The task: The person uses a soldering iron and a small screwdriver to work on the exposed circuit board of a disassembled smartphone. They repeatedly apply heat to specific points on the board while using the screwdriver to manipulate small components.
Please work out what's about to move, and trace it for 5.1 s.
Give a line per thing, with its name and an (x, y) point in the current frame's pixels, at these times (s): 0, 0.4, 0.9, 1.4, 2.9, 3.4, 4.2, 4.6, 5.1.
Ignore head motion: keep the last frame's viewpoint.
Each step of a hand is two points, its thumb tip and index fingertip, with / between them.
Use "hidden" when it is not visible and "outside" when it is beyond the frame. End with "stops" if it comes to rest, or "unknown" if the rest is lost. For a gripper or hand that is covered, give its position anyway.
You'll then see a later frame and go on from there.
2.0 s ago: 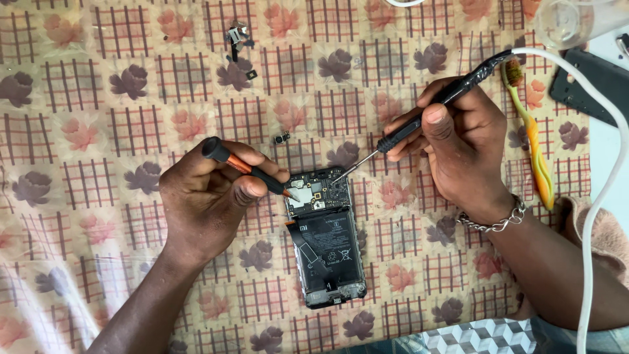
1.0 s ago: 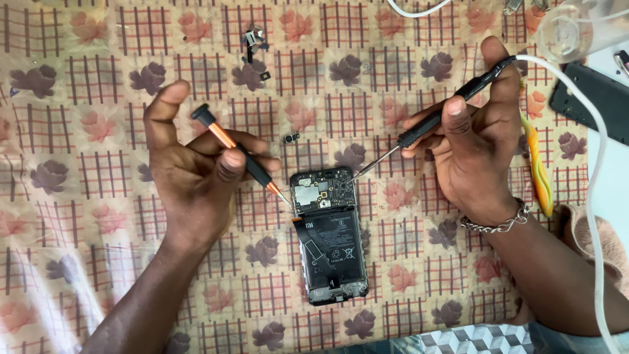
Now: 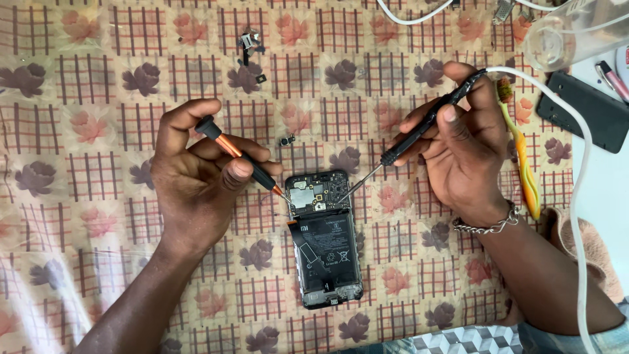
orange and black screwdriver: (246, 162) (250, 165) (256, 169) stops
black soldering iron with white cord: (413, 136) (411, 136) (416, 133) (416, 134) (420, 131) (420, 129) (422, 128) stops
left hand: (247, 163)/(218, 107) (254, 166)/(229, 111) (264, 174)/(239, 118) (269, 178)/(244, 118) (270, 179)/(247, 119) (272, 180)/(250, 120) (274, 180)/(249, 121) (275, 174)/(248, 120) (271, 172)/(241, 116)
right hand: (452, 107)/(450, 73) (449, 112)/(483, 53) (453, 105)/(487, 56) (447, 106)/(474, 76) (452, 103)/(480, 77) (446, 104)/(477, 80) (454, 101)/(484, 75) stops

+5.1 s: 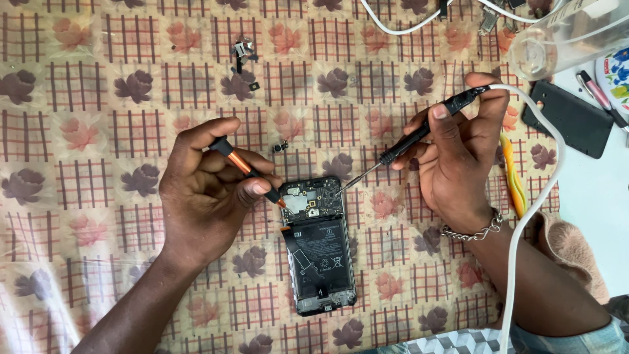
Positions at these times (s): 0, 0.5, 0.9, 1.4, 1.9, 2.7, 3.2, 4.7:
left hand: (265, 179)/(236, 125) (270, 181)/(244, 127) (270, 182)/(244, 129) (271, 185)/(245, 129) (271, 185)/(245, 129) (273, 187)/(246, 129) (273, 188)/(247, 131) (278, 192)/(250, 132)

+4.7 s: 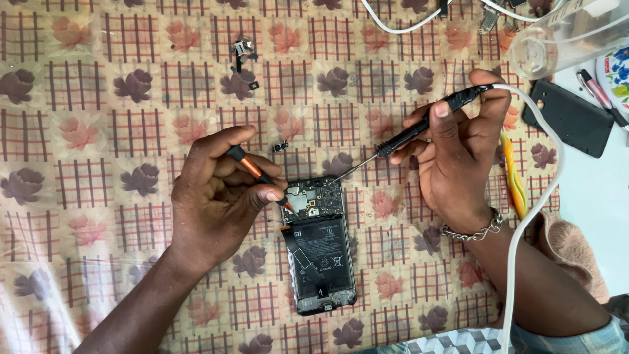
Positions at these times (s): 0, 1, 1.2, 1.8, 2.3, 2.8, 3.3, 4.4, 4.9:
black soldering iron with white cord: (413, 133) (430, 137) (427, 143) (428, 149) (431, 148) (430, 149) (432, 147) (437, 156) (444, 156)
left hand: (277, 192)/(249, 131) (278, 193)/(249, 132) (278, 193)/(251, 132) (279, 194)/(252, 133) (279, 194)/(252, 133) (279, 193)/(252, 132) (278, 191)/(252, 132) (263, 179)/(227, 119) (261, 175)/(220, 114)
right hand: (443, 110)/(469, 82) (461, 122)/(497, 94) (454, 132)/(489, 105) (457, 139)/(499, 110) (459, 139)/(501, 110) (459, 139)/(501, 108) (458, 135)/(503, 103) (464, 152)/(506, 118) (449, 164)/(503, 125)

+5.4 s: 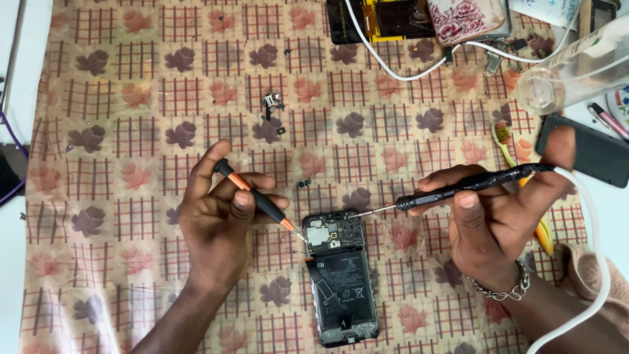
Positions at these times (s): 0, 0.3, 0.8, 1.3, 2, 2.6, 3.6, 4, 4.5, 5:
orange and black screwdriver: (260, 201) (255, 196) (262, 201) (267, 208) (273, 209) (277, 210) (273, 196) (284, 206) (275, 202) (276, 203)
black soldering iron with white cord: (452, 190) (449, 188) (450, 187) (447, 191) (447, 190) (447, 191) (444, 209) (445, 218) (446, 215) (443, 213)
left hand: (249, 187)/(226, 143) (237, 180)/(208, 132) (246, 186)/(221, 135) (256, 201)/(230, 142) (261, 195)/(237, 146) (264, 194)/(239, 142) (271, 197)/(236, 140) (281, 204)/(264, 156) (263, 191)/(243, 150) (264, 189)/(246, 152)
right hand: (467, 194)/(552, 146) (456, 186)/(537, 142) (456, 188)/(524, 148) (452, 191)/(522, 151) (451, 191)/(516, 154) (449, 194)/(515, 153) (433, 214)/(514, 184) (430, 221)/(492, 189) (428, 220)/(504, 195) (426, 216)/(501, 196)

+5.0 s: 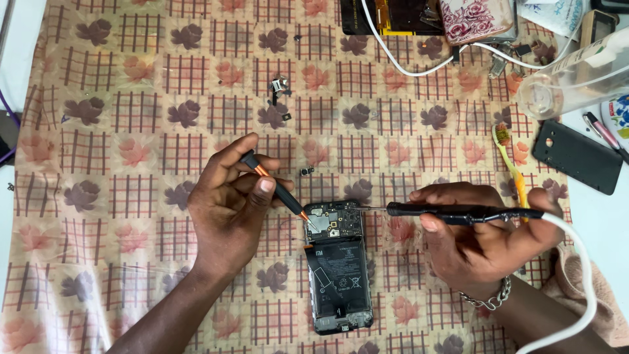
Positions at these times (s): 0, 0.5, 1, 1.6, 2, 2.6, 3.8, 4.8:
orange and black screwdriver: (280, 192) (284, 193) (284, 193) (285, 194) (260, 183) (2, 117) (176, 151) (278, 194)
black soldering iron with white cord: (448, 211) (446, 210) (445, 215) (443, 229) (449, 210) (442, 236) (441, 239) (446, 230)
left hand: (270, 177)/(254, 139) (273, 180)/(259, 140) (276, 183)/(266, 143) (285, 186)/(269, 146) (235, 158)/(223, 130) outside (138, 126)/(125, 98) (272, 181)/(254, 152)
right hand: (430, 214)/(509, 196) (431, 212)/(476, 205) (427, 216)/(502, 192) (416, 234)/(413, 210) (428, 220)/(413, 199) (410, 242)/(399, 215) (409, 243)/(397, 215) (421, 237)/(402, 207)

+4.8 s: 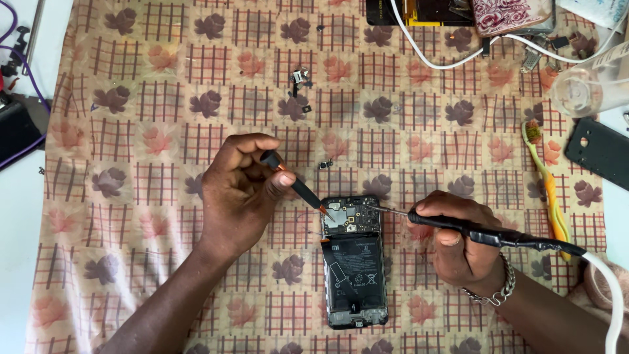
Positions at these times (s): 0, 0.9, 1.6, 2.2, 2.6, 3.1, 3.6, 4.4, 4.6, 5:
orange and black screwdriver: (298, 187) (278, 189) (264, 173) (275, 178) (268, 179) (270, 175) (295, 185) (300, 190) (297, 195) (245, 190)
black soldering iron with white cord: (472, 231) (471, 234) (475, 232) (474, 233) (473, 234) (479, 231) (482, 197) (479, 198) (476, 200) (474, 203)
left hand: (292, 174)/(276, 145) (244, 157)/(260, 149) (234, 146)/(259, 142) (256, 157)/(265, 135) (252, 153)/(249, 126) (237, 146)/(224, 139) (281, 174)/(261, 138) (292, 181)/(281, 144) (292, 181)/(280, 148) (230, 164)/(232, 134)
right hand: (444, 237)/(425, 205) (440, 238)/(424, 208) (448, 236)/(427, 205) (449, 237)/(428, 204) (443, 236)/(425, 207) (455, 234)/(431, 199) (467, 207)/(436, 192) (462, 208)/(433, 193) (461, 209)/(432, 194) (460, 213)/(431, 195)

